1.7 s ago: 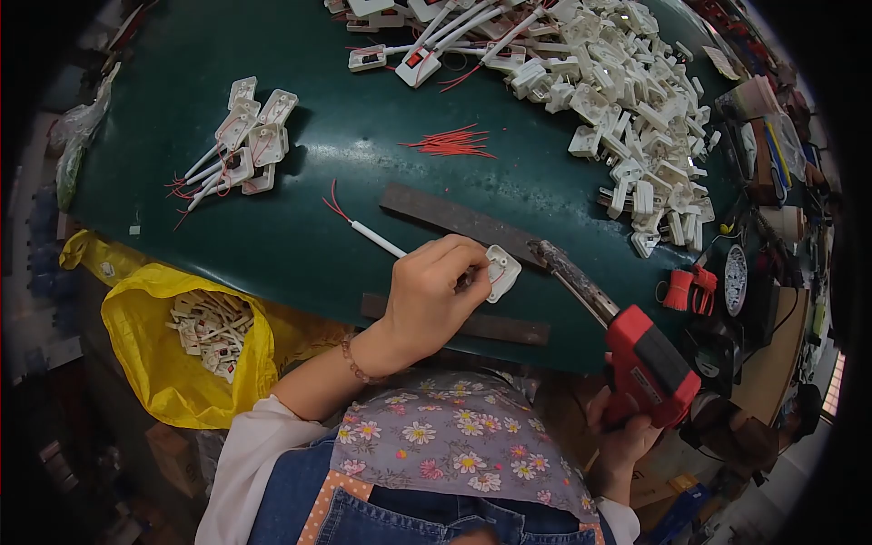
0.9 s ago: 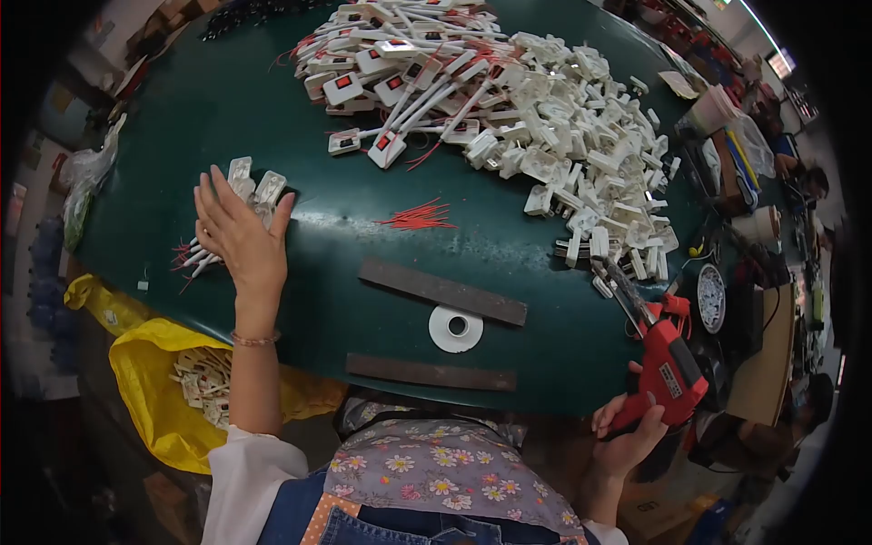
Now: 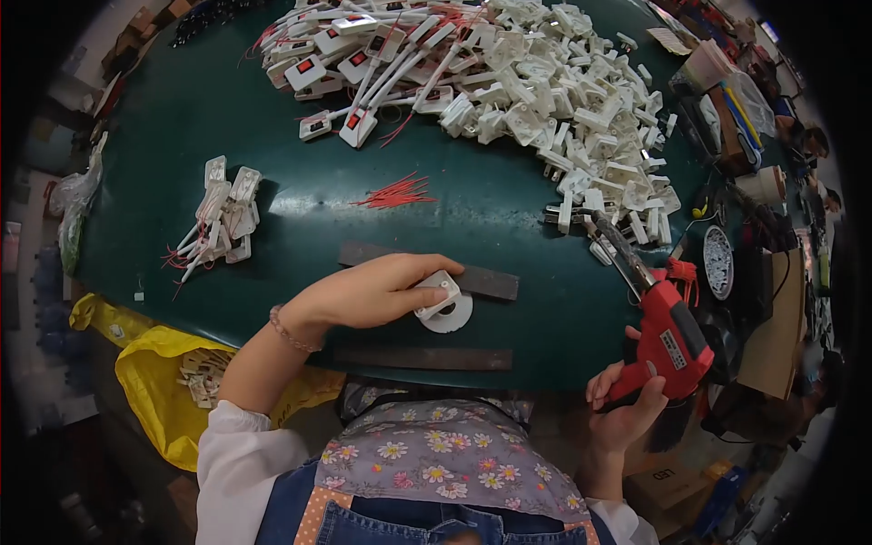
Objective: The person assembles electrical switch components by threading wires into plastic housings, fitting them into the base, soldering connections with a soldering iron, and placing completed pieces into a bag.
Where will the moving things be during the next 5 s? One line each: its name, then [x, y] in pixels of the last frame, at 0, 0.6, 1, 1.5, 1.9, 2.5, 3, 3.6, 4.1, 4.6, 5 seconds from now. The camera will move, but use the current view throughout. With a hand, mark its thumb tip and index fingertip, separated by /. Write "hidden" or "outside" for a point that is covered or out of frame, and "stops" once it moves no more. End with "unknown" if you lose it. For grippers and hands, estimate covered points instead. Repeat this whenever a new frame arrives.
red soldering gun: [668, 331] [653, 331] [646, 328] [673, 299] [714, 282] [624, 240] [603, 232] [510, 233] [487, 222] [603, 415] [580, 415]
white plastic plug base: [436, 293] [447, 307] [437, 307] stops
white switch housing with tube and red wires: hidden hidden hidden [386, 51] [499, 375] [458, 343] [441, 350] [439, 348] [437, 338] [446, 332] [445, 334]
left hand: [453, 292]/[462, 277] [441, 307]/[461, 277] [404, 121]/[397, 109] [424, 39]/[426, 37] [581, 257]/[568, 256] [434, 367]/[442, 353] [446, 374]/[443, 365] [424, 351]/[423, 350] stops
right hand: [671, 381]/[636, 333] [654, 381]/[619, 335] [650, 378]/[620, 334] [679, 339]/[636, 301] [650, 352]/[660, 271] [515, 303]/[553, 259] [479, 303]/[509, 274] [441, 319]/[465, 291] [433, 304]/[452, 266] [605, 463]/[566, 413] [583, 457]/[550, 420]

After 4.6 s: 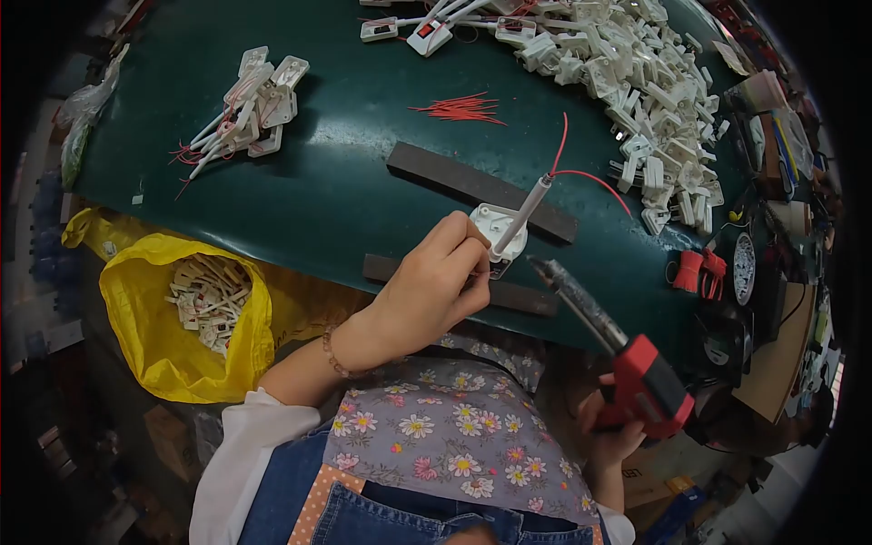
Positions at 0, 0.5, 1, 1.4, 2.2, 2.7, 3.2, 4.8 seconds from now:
red soldering gun: [644, 381] [617, 379] [624, 376] [638, 375] [656, 356] [640, 366] [621, 382] [617, 387]
left hand: [478, 277]/[477, 268] [478, 277]/[477, 268] [478, 277]/[476, 268] [478, 277]/[476, 268] [461, 122]/[459, 109] [459, 121]/[453, 113] [436, 105]/[437, 97] unknown
right hand: [645, 431]/[602, 375] [621, 423]/[581, 382] [624, 423]/[596, 375] [635, 421]/[602, 369] [649, 402]/[624, 348] [625, 404]/[604, 350] [614, 426]/[584, 363] [616, 433]/[582, 368]

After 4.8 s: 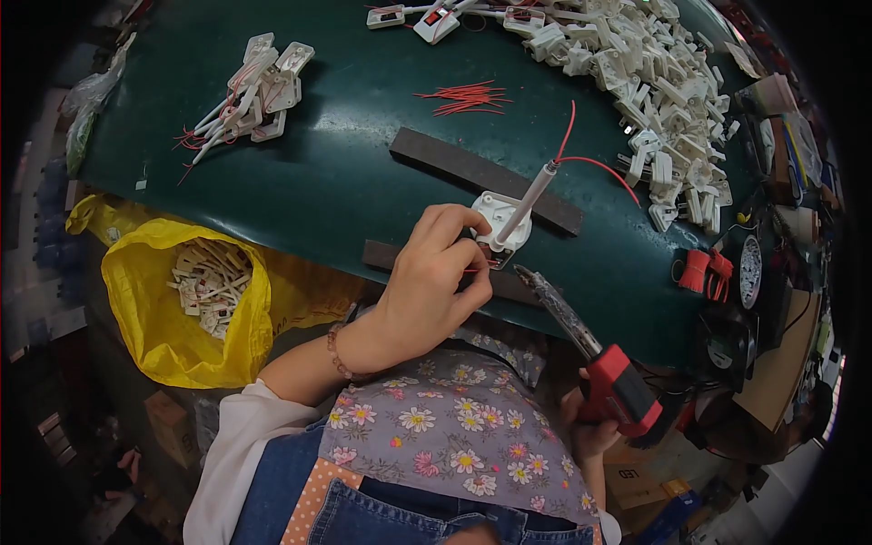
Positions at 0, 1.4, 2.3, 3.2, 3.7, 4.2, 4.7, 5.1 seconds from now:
red soldering gun: [619, 386] [661, 345] [646, 332] [634, 328] [642, 333] [634, 330] [678, 332] [682, 317]
white switch housing with tube and red wires: hidden [421, 230] [414, 225] [409, 223] stops
right hand: [615, 433]/[583, 364] [671, 421]/[646, 344] [654, 410]/[639, 342] [636, 395]/[611, 374] [640, 423]/[641, 338] [635, 412]/[634, 336] [679, 412]/[669, 329] [687, 393]/[665, 316]

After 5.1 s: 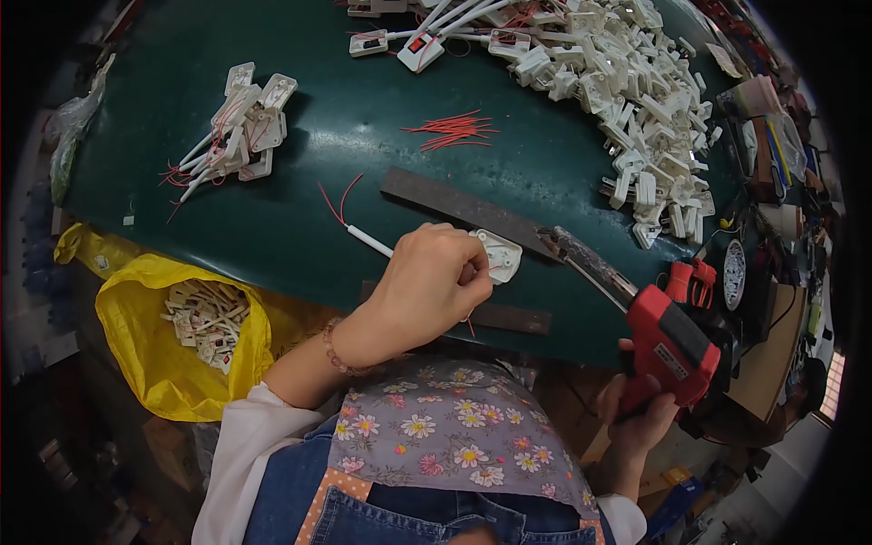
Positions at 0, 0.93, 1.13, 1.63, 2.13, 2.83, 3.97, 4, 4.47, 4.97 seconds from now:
red soldering gun: [665, 338] [666, 289] [640, 267] [629, 247] [654, 341] [609, 351] [605, 350] [603, 349] [604, 346] [622, 350]
white switch housing with tube and red wires: [396, 258] [459, 303] [460, 305] [467, 283] [417, 250] stops
short red wire: [470, 324] [491, 268] [491, 276] [499, 251] hidden hidden hidden hidden hidden hidden
left hand: [481, 274]/[477, 270] [474, 277]/[469, 272] [465, 281]/[463, 274] [486, 256]/[482, 244] [483, 264]/[482, 260] stops
right hand: [670, 408]/[649, 334] [682, 337]/[613, 291] [658, 308]/[594, 263] [647, 290]/[588, 239] [659, 407]/[620, 332] [608, 424]/[585, 374] [589, 425]/[598, 383] [586, 424]/[599, 379] [585, 422]/[595, 383] [600, 432]/[604, 386]

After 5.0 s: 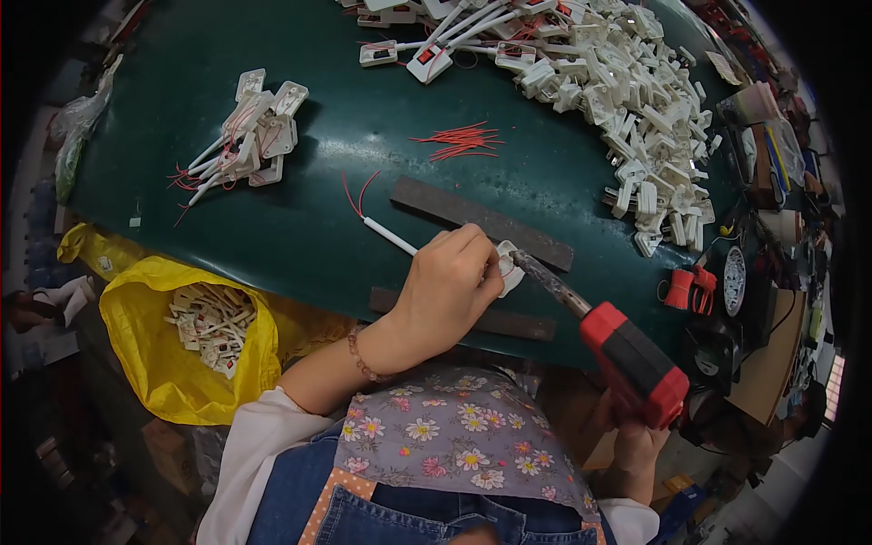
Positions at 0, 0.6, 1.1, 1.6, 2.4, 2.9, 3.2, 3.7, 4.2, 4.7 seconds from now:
red soldering gun: [625, 354] [609, 350] [619, 353] [614, 353] [661, 335] [662, 333] [663, 332] [668, 329] [676, 323] [678, 313]
white plastic plug base: [508, 266] [507, 267] [507, 267] [507, 266] [510, 266] [512, 266] [512, 265] [511, 262] [464, 217] hidden
white switch housing with tube and red wires: [420, 255] [420, 255] [420, 255] [420, 256] [421, 253] [423, 252] [423, 251] [425, 251] [353, 242] hidden
left hand: [491, 271]/[487, 265] [491, 268]/[488, 262] [490, 268]/[488, 261] [490, 267]/[489, 262] [489, 265]/[490, 259] [491, 269]/[489, 262] [492, 268]/[490, 262] [495, 260]/[489, 251] [432, 219]/[420, 208] [222, 209]/[201, 123]
right hand: [604, 434]/[607, 391] [599, 422]/[603, 375] [603, 426]/[603, 381] [597, 426]/[605, 388] [645, 384]/[645, 346] [645, 378]/[650, 340] [644, 375]/[651, 339] [642, 372]/[647, 336] [653, 355]/[648, 322] [654, 346]/[650, 314]

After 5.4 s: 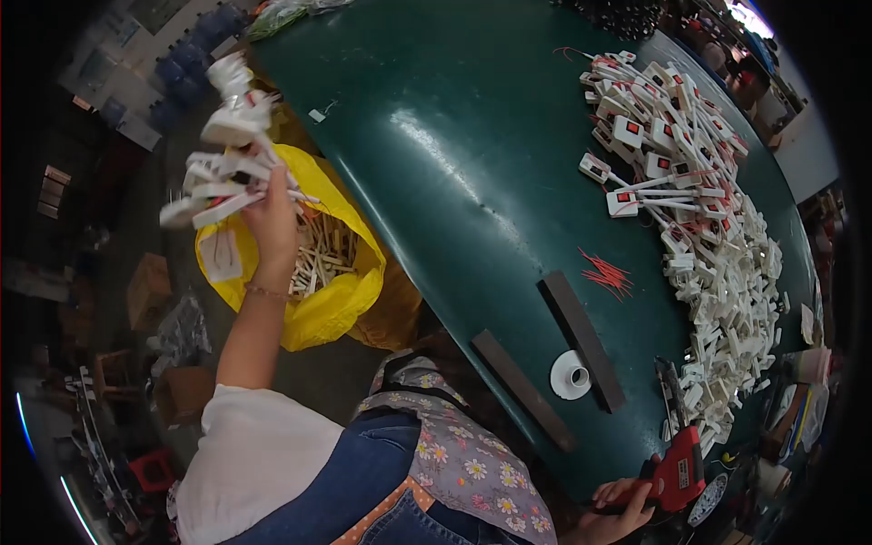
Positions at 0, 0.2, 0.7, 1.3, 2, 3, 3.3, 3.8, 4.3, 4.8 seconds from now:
red soldering gun: [679, 466] [682, 457] [681, 477] [674, 503] [674, 477] [673, 481] [673, 480] [695, 487] [746, 461] [733, 411]
bunch of white wired switch assemblies: [234, 163] [249, 235] [349, 249] stops
white plastic plug base: hidden hidden hidden [682, 269] [600, 361] [582, 377] stops
white switch housing with tube and red wires: hidden hidden hidden hidden hidden hidden hidden [692, 194] [649, 466] [593, 414]
left hand: [281, 169]/[281, 164] [280, 221]/[280, 225] [325, 183]/[308, 161] [673, 272]/[670, 257] [580, 373]/[582, 360] [560, 384]/[607, 371] [639, 271]/[652, 251] [702, 206]/[702, 198] [707, 445]/[703, 427] [542, 423]/[555, 388]
right hand: [642, 476]/[651, 454] [644, 470]/[652, 449] [649, 489]/[659, 465] [645, 512]/[656, 490] [642, 488]/[652, 465] [641, 490]/[651, 466] [641, 489]/[652, 464] [668, 496]/[675, 472] [678, 455]/[721, 437] [665, 405]/[702, 386]

